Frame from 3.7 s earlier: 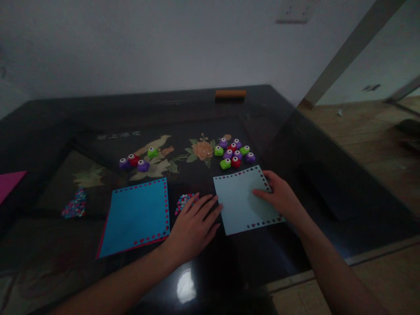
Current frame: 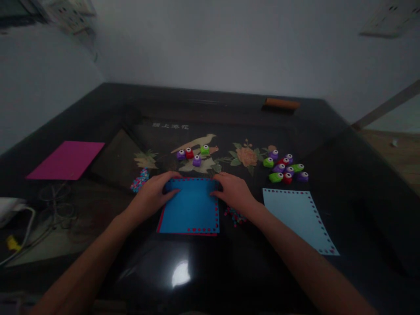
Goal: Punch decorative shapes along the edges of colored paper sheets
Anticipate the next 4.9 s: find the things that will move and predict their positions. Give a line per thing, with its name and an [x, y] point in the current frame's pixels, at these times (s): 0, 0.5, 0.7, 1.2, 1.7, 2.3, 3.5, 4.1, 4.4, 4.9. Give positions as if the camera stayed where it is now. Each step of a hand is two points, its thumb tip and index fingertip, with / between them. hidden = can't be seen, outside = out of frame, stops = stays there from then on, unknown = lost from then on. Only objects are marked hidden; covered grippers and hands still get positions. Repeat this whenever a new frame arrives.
bright blue paper sheet: [191, 206] [192, 199] [198, 198] [203, 193] [204, 189] [174, 159] [152, 157] [216, 166] [215, 168] [206, 164]
purple craft punch: [197, 161] [197, 161] [197, 161] [197, 161] hidden hidden [209, 161] [259, 190] [252, 198] [246, 202]
left hand: [178, 189]/[181, 178] [176, 179]/[176, 176] [180, 187]/[184, 184] [192, 207]/[196, 194] [195, 212]/[199, 206] [183, 184]/[183, 186] [177, 176]/[177, 170] [227, 198]/[223, 194] [227, 204]/[226, 211] [222, 204]/[225, 209]
right hand: [212, 193]/[213, 183] [212, 181]/[215, 184] [218, 174]/[223, 179] [223, 168]/[231, 175] [226, 161]/[230, 170] [215, 158]/[215, 167] [203, 167]/[207, 157] [250, 201]/[251, 182] [253, 196]/[248, 189] [245, 208]/[241, 195]

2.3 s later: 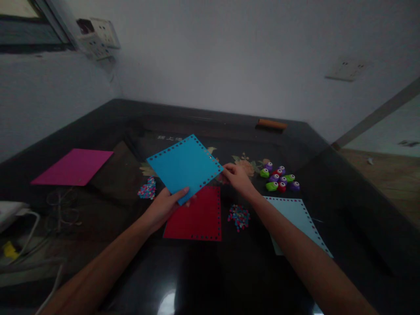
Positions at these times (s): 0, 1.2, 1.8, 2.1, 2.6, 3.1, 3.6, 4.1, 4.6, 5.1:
bright blue paper sheet: [185, 166] [168, 163] [221, 172] [219, 176] [210, 171] [213, 170] [217, 176] [216, 178] stops
purple craft punch: hidden [213, 170] [262, 194] [256, 200] [250, 203] [250, 206] stops
left hand: [191, 189]/[191, 192] [186, 182]/[184, 177] [232, 202]/[227, 200] [232, 208]/[230, 215] [227, 208]/[230, 213] [229, 212]/[231, 217] [229, 217]/[233, 221] [230, 218]/[232, 222] stops
right hand: [218, 167]/[218, 175] [207, 175]/[210, 167] [253, 204]/[252, 188] [255, 200]/[250, 194] [248, 210]/[244, 200] [246, 214]/[244, 203] [243, 217]/[244, 207] [242, 219]/[244, 212] stops

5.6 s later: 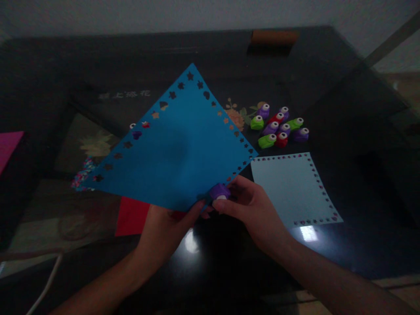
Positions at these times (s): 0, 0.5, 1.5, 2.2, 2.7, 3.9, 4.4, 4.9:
bright blue paper sheet: [176, 149] [177, 149] [179, 151] [180, 149] [176, 151] [142, 137] stops
purple craft punch: [219, 193] [220, 194] [221, 194] [222, 197] [218, 194] [231, 185] [219, 198] [214, 205]
left hand: [202, 203]/[207, 209] [201, 203]/[206, 210] [203, 205]/[207, 214] [200, 201]/[200, 198] [199, 199]/[205, 206] [187, 185]/[193, 195] stops
right hand: [211, 204]/[217, 191] [211, 202]/[217, 193] [212, 203]/[220, 195] [213, 209]/[217, 190] [209, 209]/[213, 189] [232, 175]/[216, 181] [212, 201]/[208, 193] [207, 212]/[203, 202]

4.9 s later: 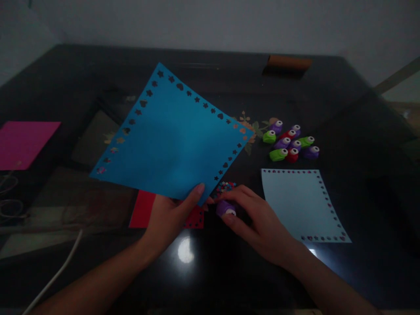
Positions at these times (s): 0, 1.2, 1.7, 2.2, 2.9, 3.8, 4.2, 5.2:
bright blue paper sheet: [172, 139] [177, 142] [182, 149] [185, 152] [193, 157] [195, 156] [204, 157] [281, 186]
purple craft punch: [226, 209] [247, 188] [264, 177] [327, 154] [262, 146] [256, 144] [256, 134] [267, 131]
left hand: [205, 187]/[207, 196] [204, 184]/[204, 187] [207, 188]/[203, 201] [209, 190]/[202, 194] [210, 192]/[204, 202] [210, 192]/[204, 203] [211, 194]/[205, 200] [261, 215]/[249, 212]
right hand: [220, 214]/[215, 205] [233, 197]/[236, 177] [251, 187]/[252, 161] [315, 159]/[316, 146] [257, 150]/[257, 141] [252, 148]/[251, 138] [257, 132]/[252, 129] [315, 186]/[303, 179]

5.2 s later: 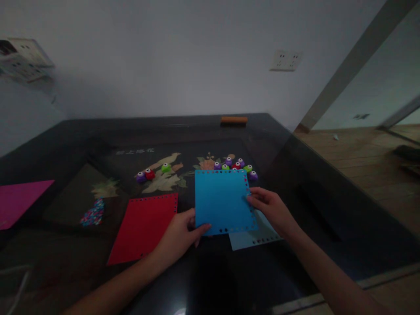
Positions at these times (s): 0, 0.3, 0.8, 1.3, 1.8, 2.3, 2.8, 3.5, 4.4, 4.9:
bright blue paper sheet: [223, 201] [232, 201] [240, 205] [254, 212] [252, 215] stops
left hand: [212, 225]/[207, 226] [221, 221]/[216, 225] [217, 222]/[215, 235] [224, 239]/[230, 237] [223, 237]/[233, 225] [224, 237]/[232, 225] [224, 236]/[233, 225] [223, 236]/[233, 225] [201, 219]/[213, 211] [140, 199]/[147, 194]
right hand: [245, 198]/[243, 195] [251, 198]/[250, 193] [257, 198]/[256, 186] [268, 204]/[266, 190] [266, 207]/[263, 193] [266, 206]/[262, 193] [266, 206]/[262, 191] [267, 204]/[265, 192] [266, 196]/[265, 193] [272, 183]/[273, 189]

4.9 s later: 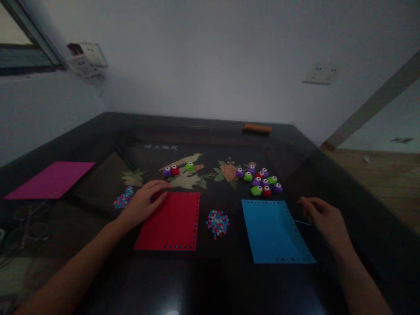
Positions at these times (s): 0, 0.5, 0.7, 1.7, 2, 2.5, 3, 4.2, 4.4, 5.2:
red paper sheet: [173, 221] [173, 221] [170, 220] [171, 221] [171, 221] [169, 217] [176, 200] [185, 175] [188, 177] [239, 183]
left hand: [167, 193]/[172, 189] [164, 194]/[170, 189] [167, 198]/[171, 192] [169, 210]/[170, 194] [165, 206]/[168, 193] [162, 195]/[161, 188] [165, 194]/[170, 188] [170, 195]/[165, 210] [172, 197]/[168, 211] [172, 197]/[178, 196]
right hand: [300, 199]/[299, 205] [206, 198]/[201, 192] [193, 204]/[192, 191] [190, 213]/[191, 195] [190, 213]/[191, 199] [191, 201]/[194, 202] [197, 188]/[197, 188] [195, 190]/[196, 194] [198, 190]/[200, 194] [238, 196]/[235, 206]

